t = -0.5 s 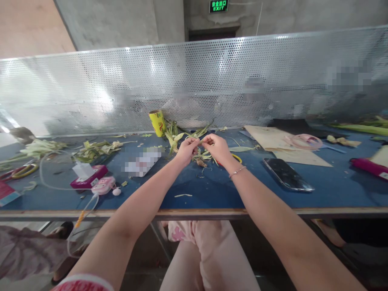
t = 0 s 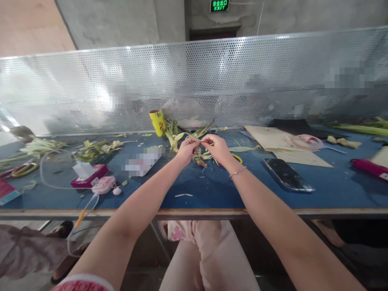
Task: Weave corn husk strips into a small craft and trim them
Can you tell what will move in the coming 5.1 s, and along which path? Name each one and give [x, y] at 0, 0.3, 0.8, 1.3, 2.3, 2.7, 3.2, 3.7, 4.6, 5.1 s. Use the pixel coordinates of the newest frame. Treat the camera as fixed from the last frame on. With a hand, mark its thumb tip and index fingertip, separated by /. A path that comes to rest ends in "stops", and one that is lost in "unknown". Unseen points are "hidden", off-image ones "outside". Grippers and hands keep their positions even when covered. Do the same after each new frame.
left hand: [201, 142]/[198, 143] [200, 141]/[196, 142] [200, 142]/[196, 142] [201, 142]/[197, 143] [202, 140]/[197, 144] [203, 141]/[197, 142] [202, 142]/[201, 142] [201, 141]/[200, 143] [195, 140]/[192, 142] [194, 138]/[190, 142]

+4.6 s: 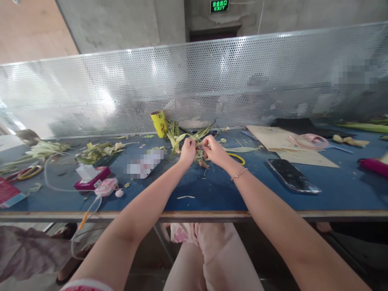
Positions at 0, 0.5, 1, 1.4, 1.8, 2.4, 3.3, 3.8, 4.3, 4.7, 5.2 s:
right hand: [203, 148]/[205, 146] [201, 148]/[203, 150] [201, 152]/[203, 154] [201, 152]/[203, 153] [200, 152]/[202, 154] [203, 148]/[205, 150] [196, 157]/[201, 160] [202, 145]/[203, 153] [202, 149]/[201, 155] [200, 150]/[199, 157] [202, 154]/[199, 160]

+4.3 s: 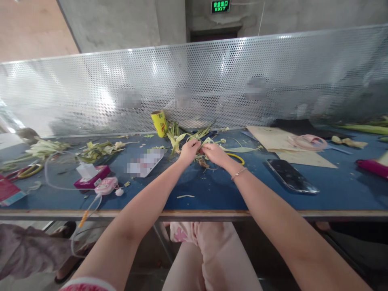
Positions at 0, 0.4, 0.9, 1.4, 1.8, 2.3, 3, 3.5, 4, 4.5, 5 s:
right hand: [202, 148]/[201, 155] [200, 150]/[199, 156] [202, 154]/[199, 160] [202, 152]/[198, 155] [199, 154]/[198, 157] [200, 152]/[197, 157] [202, 148]/[203, 155] [205, 145]/[204, 146] [204, 145]/[204, 144] stops

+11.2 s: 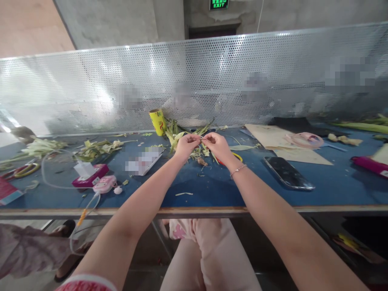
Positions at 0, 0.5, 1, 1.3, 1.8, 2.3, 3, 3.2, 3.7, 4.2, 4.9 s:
left hand: [203, 141]/[200, 138] [203, 141]/[200, 139] [202, 142]/[199, 139] [201, 142]/[199, 138] [201, 142]/[199, 138] [201, 141]/[200, 139] [200, 141]/[200, 141] [200, 142]/[201, 141] [200, 139]/[202, 140] [195, 134]/[195, 143] [192, 135]/[193, 144]
right hand: [202, 140]/[204, 141] [202, 142]/[203, 142] [202, 139]/[203, 142] [201, 139]/[203, 143] [204, 140]/[203, 142] [205, 140]/[204, 139] [204, 140]/[201, 141] [204, 140]/[200, 143] [208, 140]/[205, 143] [206, 144]/[208, 147] [201, 152]/[204, 154]

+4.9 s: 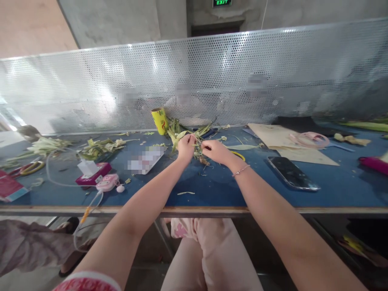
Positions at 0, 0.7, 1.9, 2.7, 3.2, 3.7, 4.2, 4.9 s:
woven corn husk strips: [198, 145] [201, 145] [198, 146] [199, 145] [201, 141] [202, 139] [203, 138] [203, 142]
left hand: [194, 134]/[195, 143] [203, 136]/[197, 146] [197, 135]/[194, 146] [198, 133]/[194, 144] [204, 140]/[197, 136] [202, 140]/[199, 135] [206, 144]/[202, 139] [202, 140]/[201, 143]
right hand: [204, 151]/[206, 154] [201, 150]/[206, 156] [199, 154]/[203, 158] [200, 149]/[207, 154] [203, 146]/[198, 147] [205, 139]/[202, 145] [205, 141]/[207, 148] [203, 146]/[205, 153]

